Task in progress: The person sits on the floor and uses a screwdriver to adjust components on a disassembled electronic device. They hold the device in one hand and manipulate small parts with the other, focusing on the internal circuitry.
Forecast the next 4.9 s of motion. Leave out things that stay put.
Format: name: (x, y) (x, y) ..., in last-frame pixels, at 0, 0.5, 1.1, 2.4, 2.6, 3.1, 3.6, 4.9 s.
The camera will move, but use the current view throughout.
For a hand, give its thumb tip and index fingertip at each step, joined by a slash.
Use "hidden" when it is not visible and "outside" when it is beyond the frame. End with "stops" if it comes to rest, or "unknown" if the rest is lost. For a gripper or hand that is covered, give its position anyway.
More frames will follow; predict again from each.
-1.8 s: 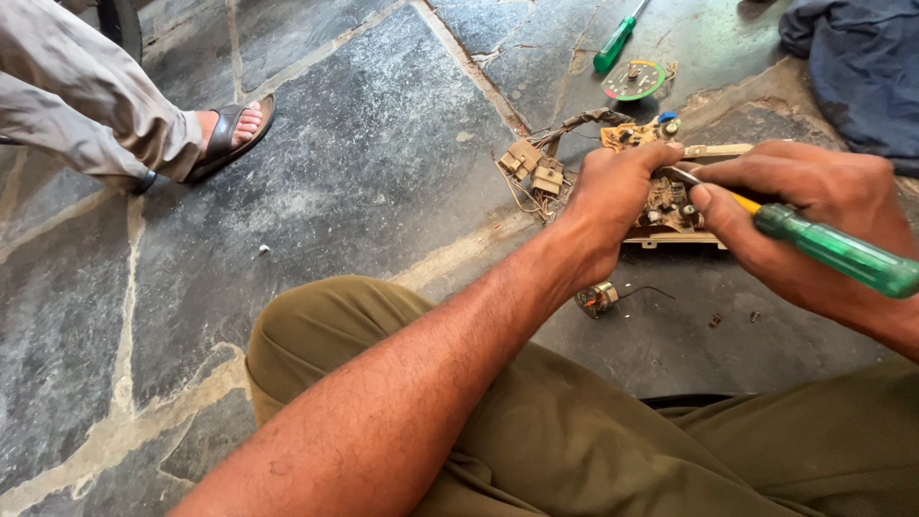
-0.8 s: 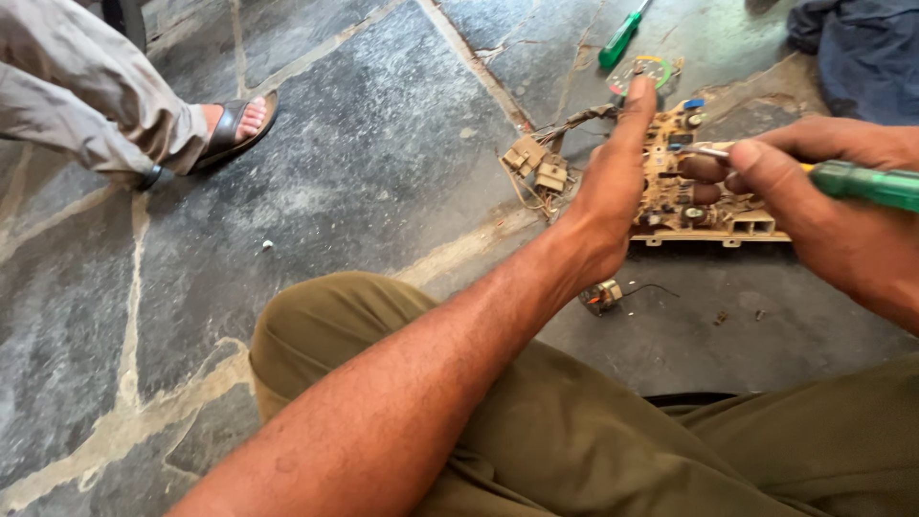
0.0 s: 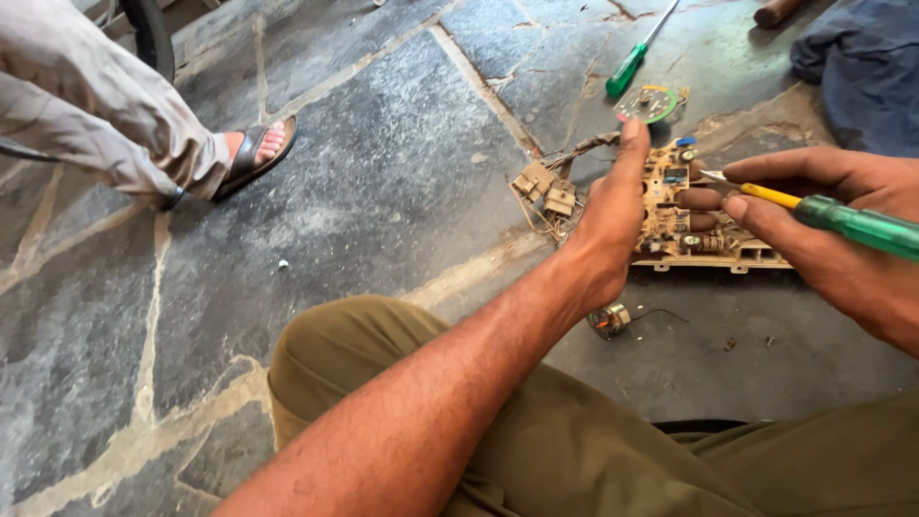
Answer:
green-handled screwdriver with yellow shaft sleeve: (816, 211) (854, 169) (839, 181) (822, 203) (819, 201) (819, 214) (804, 242) (825, 222)
tan circuit board: (662, 198) (675, 219) (679, 229) (676, 240) (678, 238) (678, 236) (674, 234) (679, 245)
left hand: (630, 122)/(703, 166) (653, 135)/(689, 165) (653, 148)/(699, 194) (655, 164)/(700, 213) (653, 162)/(694, 205) (651, 161)/(679, 204) (639, 161)/(680, 198) (653, 165)/(683, 206)
right hand: (737, 202)/(744, 176) (753, 184)/(748, 185) (739, 205)/(746, 194) (722, 218)/(715, 215) (715, 219)/(724, 220) (721, 223)/(732, 210) (712, 240)/(714, 215) (725, 227)/(732, 223)

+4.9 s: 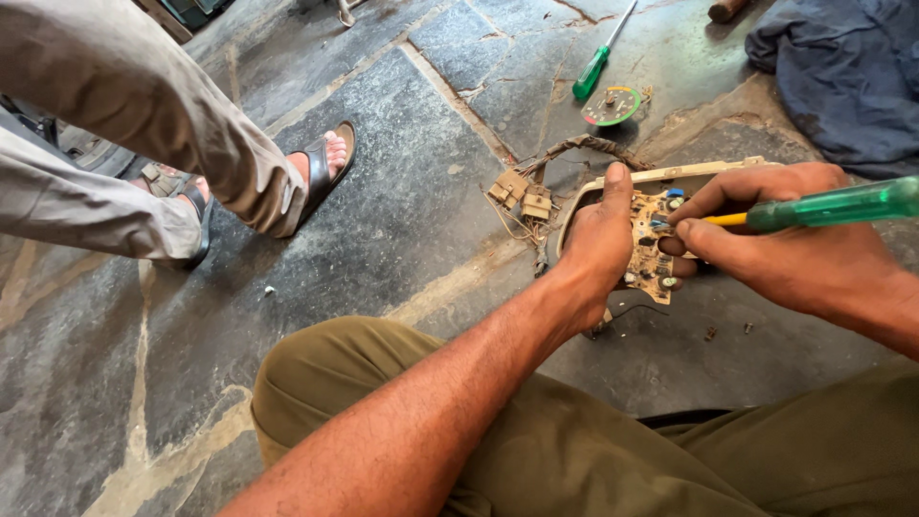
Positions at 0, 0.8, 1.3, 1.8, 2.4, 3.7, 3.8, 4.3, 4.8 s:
green-handled screwdriver with yellow shaft sleeve: (775, 215) (772, 215) (772, 216) (769, 228) (768, 224) (771, 219) (776, 218) (763, 232) (780, 209)
left hand: (614, 170)/(647, 206) (608, 169)/(645, 207) (607, 168)/(635, 205) (606, 167)/(633, 203) (617, 171)/(637, 213) (599, 162)/(630, 201) (592, 160)/(622, 199) (594, 169)/(620, 199) (608, 157)/(658, 189)
right hand: (684, 226)/(691, 221) (684, 227)/(687, 225) (680, 227)/(686, 224) (683, 235)/(681, 219) (680, 238)/(691, 237) (683, 225)/(680, 215) (689, 222)/(682, 211) (678, 234)/(680, 220) (695, 214)/(690, 203)

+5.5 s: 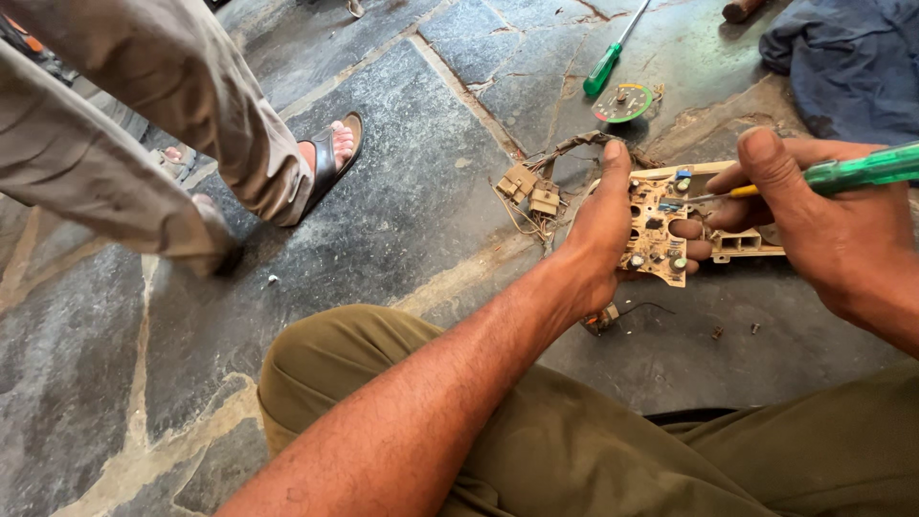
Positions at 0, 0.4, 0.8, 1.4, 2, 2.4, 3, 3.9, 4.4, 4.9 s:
green-handled screwdriver with yellow shaft sleeve: (818, 180) (830, 170) (820, 179) (818, 177) (820, 167) (823, 168) (819, 173) (775, 234) (781, 231) (811, 190)
left hand: (613, 145)/(691, 188) (630, 147)/(679, 184) (641, 186)/(681, 203) (646, 187)/(684, 196) (652, 185)/(684, 195) (654, 190)/(674, 190) (657, 195)/(673, 195) (646, 193)/(663, 190) (642, 193)/(651, 173) (661, 184)/(656, 168)
right hand: (746, 140)/(722, 182) (769, 131)/(750, 155) (756, 176)/(727, 172) (751, 168)/(722, 173) (802, 110)/(734, 172) (827, 105)/(728, 178) (763, 133)/(711, 179) (693, 215)/(692, 219) (697, 213)/(691, 206) (734, 161)/(699, 186)

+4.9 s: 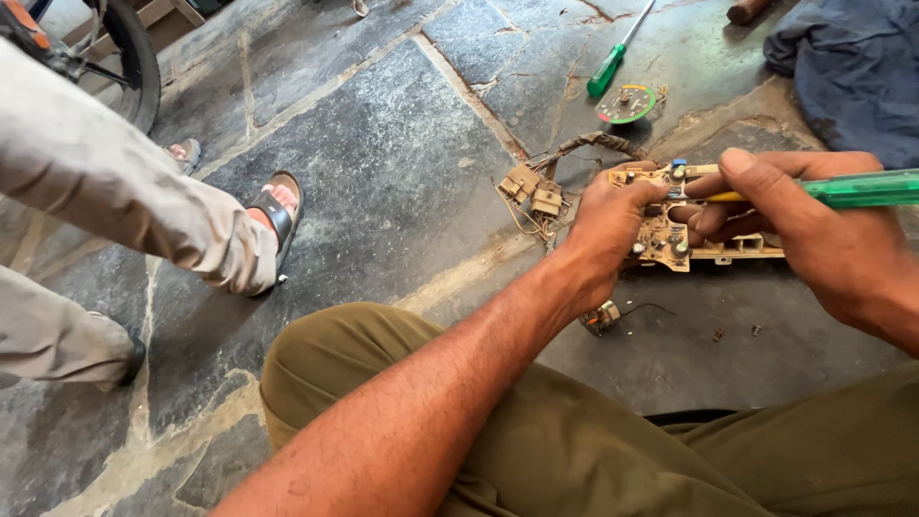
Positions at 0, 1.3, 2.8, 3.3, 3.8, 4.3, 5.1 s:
green-handled screwdriver with yellow shaft sleeve: (811, 192) (794, 211) (807, 184) (819, 178) (797, 192) (798, 190) (794, 199)
tan circuit board: (655, 217) (645, 192) (650, 193) (653, 196) stops
left hand: (661, 185)/(657, 169) (595, 125)/(648, 144) (636, 127)/(653, 176) (643, 130)/(660, 182) (636, 129)/(638, 177) stops
right hand: (734, 163)/(699, 188) (721, 195)/(711, 164) (747, 156)/(711, 175) (752, 148)/(703, 180) (729, 171)/(700, 183) (732, 168)/(699, 183) (729, 179)/(695, 191)

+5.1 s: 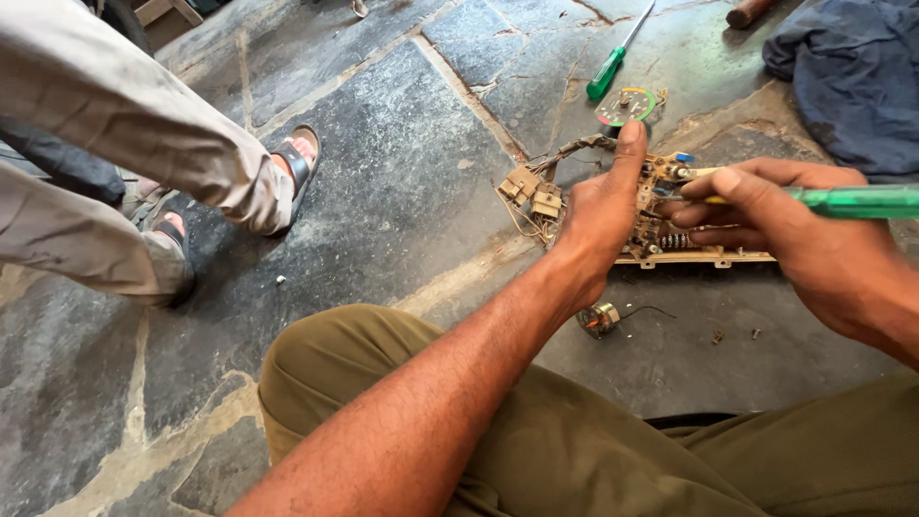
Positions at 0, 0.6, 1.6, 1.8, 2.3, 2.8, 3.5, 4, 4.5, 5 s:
green-handled screwdriver with yellow shaft sleeve: (797, 201) (786, 202) (763, 207) (747, 217) (733, 223) (733, 231) (705, 258) (768, 200) (804, 166) (801, 176)
tan circuit board: (650, 203) (650, 208) (640, 195) (635, 195) (633, 187) (631, 193) (631, 181) (637, 185) (648, 186) (638, 182)
left hand: (631, 129)/(634, 179) (630, 143)/(648, 180) (622, 133)/(650, 157) (619, 132)/(654, 165) (609, 133)/(651, 162) (653, 163)/(649, 189) (673, 176)/(663, 166) (676, 174)/(665, 173) (689, 186)/(677, 175) (677, 183)/(666, 173)
right hand: (731, 181)/(696, 193) (715, 180)/(711, 187) (722, 204)/(709, 182) (708, 220)/(702, 199) (698, 221)/(695, 193) (693, 239)/(681, 202) (700, 272)/(657, 217) (715, 200)/(699, 178) (778, 141)/(727, 167) (757, 151)/(714, 170)

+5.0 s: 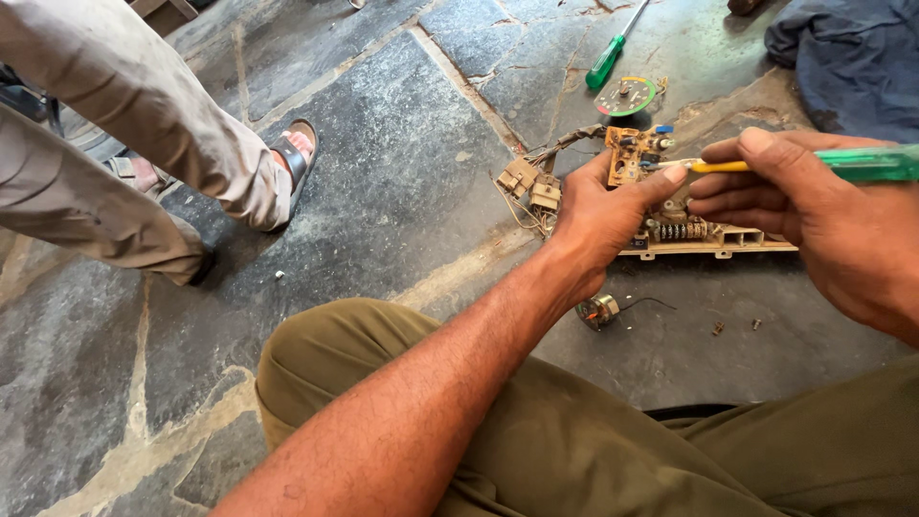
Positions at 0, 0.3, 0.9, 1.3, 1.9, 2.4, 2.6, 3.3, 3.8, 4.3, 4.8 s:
green-handled screwdriver with yellow shaft sleeve: (804, 165) (809, 164) (807, 165) (809, 161) (787, 174) (802, 166) (794, 171) (793, 172) (806, 167) (814, 164) (793, 177)
left hand: (678, 173)/(667, 164) (677, 175)/(666, 165) (678, 173)/(665, 163) (676, 173)/(666, 164) (672, 174)/(663, 165) (677, 171)/(665, 167) (675, 175)/(661, 167) (675, 180)/(663, 176) (681, 179)/(668, 178) stops
right hand: (760, 140)/(716, 159) (762, 135)/(711, 161) (762, 139)/(710, 162) (766, 129)/(711, 158) (739, 152)/(702, 160) (764, 134)/(703, 162) (751, 146)/(707, 162) (749, 148)/(703, 168) (759, 138)/(713, 164) (772, 133)/(714, 165) (741, 149)/(705, 163)

